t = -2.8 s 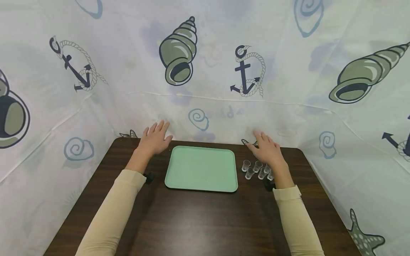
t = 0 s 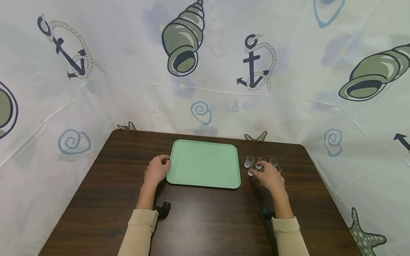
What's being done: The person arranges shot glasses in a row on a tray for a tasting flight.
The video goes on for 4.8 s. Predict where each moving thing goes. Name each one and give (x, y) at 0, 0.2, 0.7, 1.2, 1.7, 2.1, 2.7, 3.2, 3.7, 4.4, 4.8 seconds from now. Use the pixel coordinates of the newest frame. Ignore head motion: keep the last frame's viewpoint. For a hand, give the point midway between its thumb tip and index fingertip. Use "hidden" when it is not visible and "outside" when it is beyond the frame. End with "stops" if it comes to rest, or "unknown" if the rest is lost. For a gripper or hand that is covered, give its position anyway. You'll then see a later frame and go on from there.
clear shot glass: (252, 171) (252, 170) (251, 170) (251, 170) (251, 170) (252, 169) (246, 166) (239, 163) (229, 161) (215, 160) (208, 157)
right hand: (249, 168) (248, 168) (247, 168) (246, 168) (247, 168) (247, 167) (243, 162) (234, 159) (223, 157) (210, 154) (202, 151)

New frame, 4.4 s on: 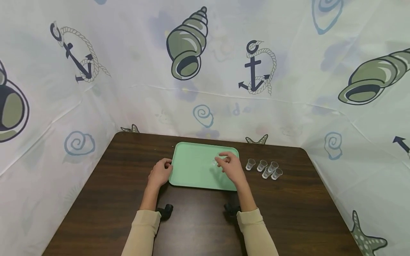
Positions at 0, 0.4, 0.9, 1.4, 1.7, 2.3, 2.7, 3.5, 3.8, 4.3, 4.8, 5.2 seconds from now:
clear shot glass: (217, 162) (210, 159) (200, 159) (192, 160) (189, 160) (184, 162) stops
right hand: (212, 156) (204, 153) (193, 154) (183, 157) (181, 158) (177, 159) (175, 159) (184, 161) (188, 161) (203, 161) (220, 160) (232, 158)

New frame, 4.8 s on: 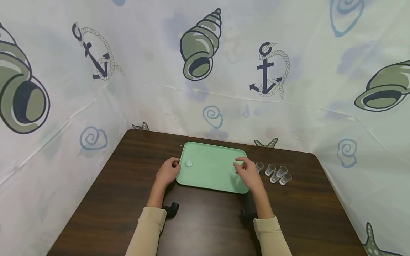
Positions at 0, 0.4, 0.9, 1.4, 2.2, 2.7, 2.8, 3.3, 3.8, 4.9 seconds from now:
clear shot glass: (259, 167) (259, 167) (259, 167) (258, 168) (257, 169) (257, 169) (257, 169) (257, 168) (254, 164) (234, 164)
right hand: (228, 161) (240, 160) (252, 162) (252, 165) (252, 166) (252, 168) (252, 167) (252, 166) (249, 162) (226, 159)

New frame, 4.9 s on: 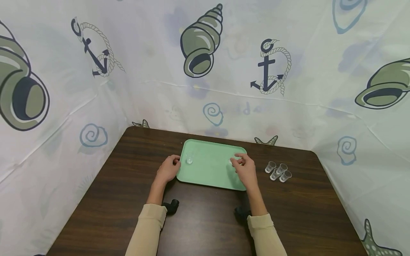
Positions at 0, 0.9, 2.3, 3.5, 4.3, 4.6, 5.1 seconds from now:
clear shot glass: (234, 161) (215, 161) (198, 160) stops
right hand: (227, 156) (207, 158) (191, 158) (205, 159) (233, 157) (242, 157) (252, 159)

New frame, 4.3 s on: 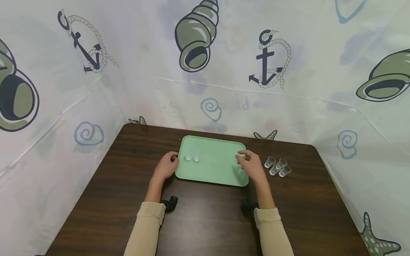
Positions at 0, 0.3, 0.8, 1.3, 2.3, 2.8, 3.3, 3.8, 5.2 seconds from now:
clear shot glass: (275, 169) (275, 169) hidden hidden (274, 169) (274, 169) (274, 170) (273, 170) (266, 167)
right hand: (232, 154) (240, 154) (251, 155) (262, 156) (272, 163) (271, 165) (270, 166) (268, 168) (260, 163)

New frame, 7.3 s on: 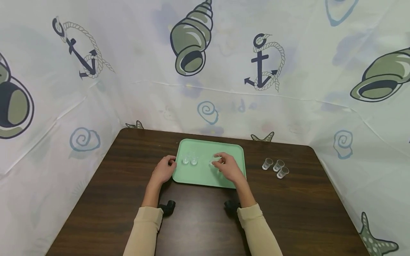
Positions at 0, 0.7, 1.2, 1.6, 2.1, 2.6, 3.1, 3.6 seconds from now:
clear shot glass: (214, 161) (205, 161) stops
right hand: (208, 159) (197, 159) (196, 160) (196, 159) (197, 160) (204, 161) (218, 159) (235, 156)

